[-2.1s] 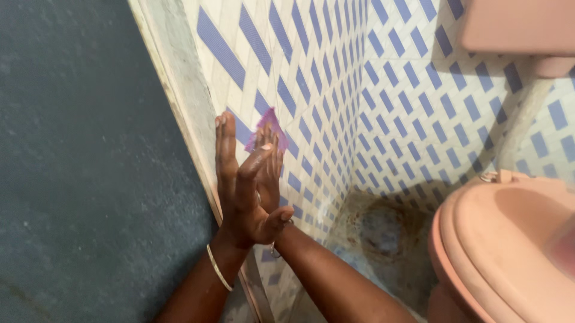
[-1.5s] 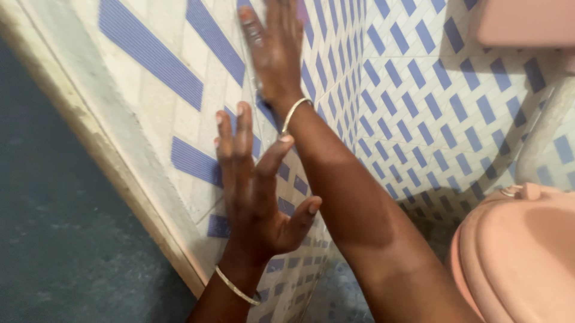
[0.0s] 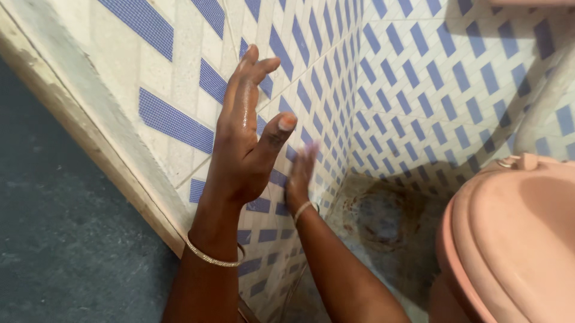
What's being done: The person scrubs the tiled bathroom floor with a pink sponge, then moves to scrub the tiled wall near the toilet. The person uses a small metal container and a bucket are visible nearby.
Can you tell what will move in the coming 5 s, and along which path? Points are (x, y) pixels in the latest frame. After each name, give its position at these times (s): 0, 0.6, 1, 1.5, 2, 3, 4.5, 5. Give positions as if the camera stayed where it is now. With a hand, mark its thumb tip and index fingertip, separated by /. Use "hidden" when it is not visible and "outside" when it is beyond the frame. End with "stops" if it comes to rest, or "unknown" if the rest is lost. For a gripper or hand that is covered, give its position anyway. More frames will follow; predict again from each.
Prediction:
purple scrub sponge: (311, 153) (285, 95) (309, 162) (268, 185) (282, 104) (289, 137) (237, 110) (302, 157)
left hand: (287, 124)/(271, 69) (305, 128)/(282, 73) (293, 148)/(284, 80) (312, 140)/(282, 73) (278, 123)/(257, 97) (244, 131)/(191, 63) (220, 125)/(174, 68) (267, 194)/(253, 145)
right hand: (292, 148)/(308, 137) (222, 137)/(263, 87) (299, 155)/(308, 149) (232, 185)/(253, 167) (238, 157)/(253, 130) (267, 142)/(291, 121) (238, 154)/(230, 103) (293, 153)/(301, 152)

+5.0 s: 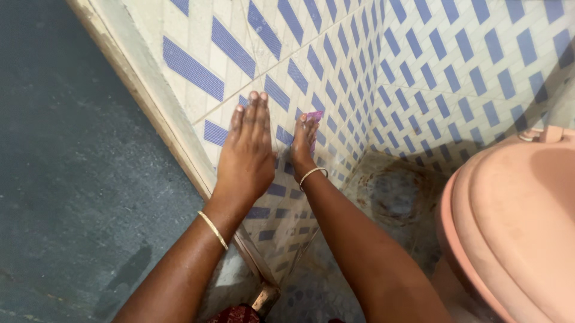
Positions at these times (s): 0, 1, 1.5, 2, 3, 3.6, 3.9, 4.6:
purple scrub sponge: (313, 121) (303, 106) (314, 119) (249, 59) (284, 156) (251, 89) (250, 72) (308, 131)
left hand: (272, 144)/(261, 99) (276, 161)/(275, 126) (279, 163)/(277, 129) (284, 138)/(236, 83) (289, 168)/(259, 88) (285, 179)/(247, 101) (300, 166)/(251, 99) (303, 179)/(273, 130)
right hand: (303, 116)/(313, 118) (290, 108)/(306, 97) (312, 111)/(304, 117) (271, 67)/(244, 72) (280, 149)/(266, 168) (245, 101)/(232, 111) (257, 96)/(252, 81) (301, 122)/(305, 119)

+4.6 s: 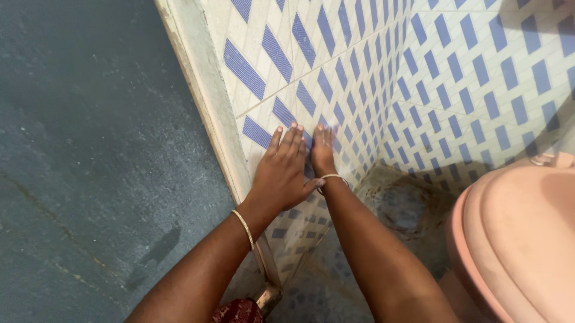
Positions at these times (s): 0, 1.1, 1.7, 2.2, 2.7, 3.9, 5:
purple scrub sponge: (327, 136) (327, 144) (314, 63) (328, 113) (326, 113) (323, 143) (324, 138)
left hand: (325, 179)/(300, 131) (315, 182)/(304, 139) (301, 133)/(293, 93) (299, 176)/(301, 146) (314, 167)/(310, 131) (303, 185)/(301, 154) (304, 187)/(302, 155)
right hand: (322, 127)/(324, 125) (334, 124)/(321, 126) (287, 79)/(297, 48) (313, 115)/(328, 118) (316, 104)/(324, 113) (317, 120)/(321, 124) (321, 119)/(323, 129)

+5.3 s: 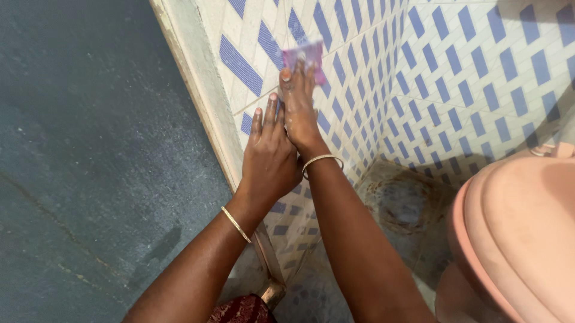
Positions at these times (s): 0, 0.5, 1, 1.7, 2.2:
purple scrub sponge: (304, 63) (324, 157) (321, 103) (324, 154) (324, 115)
left hand: (306, 153)/(292, 116) (298, 202)/(302, 174) (314, 168)/(304, 128) (301, 199)/(306, 169) (315, 174)/(310, 135)
right hand: (291, 80)/(304, 66) (318, 143)/(320, 150) (307, 94)/(317, 94) (318, 142)/(321, 149) (310, 101)/(318, 101)

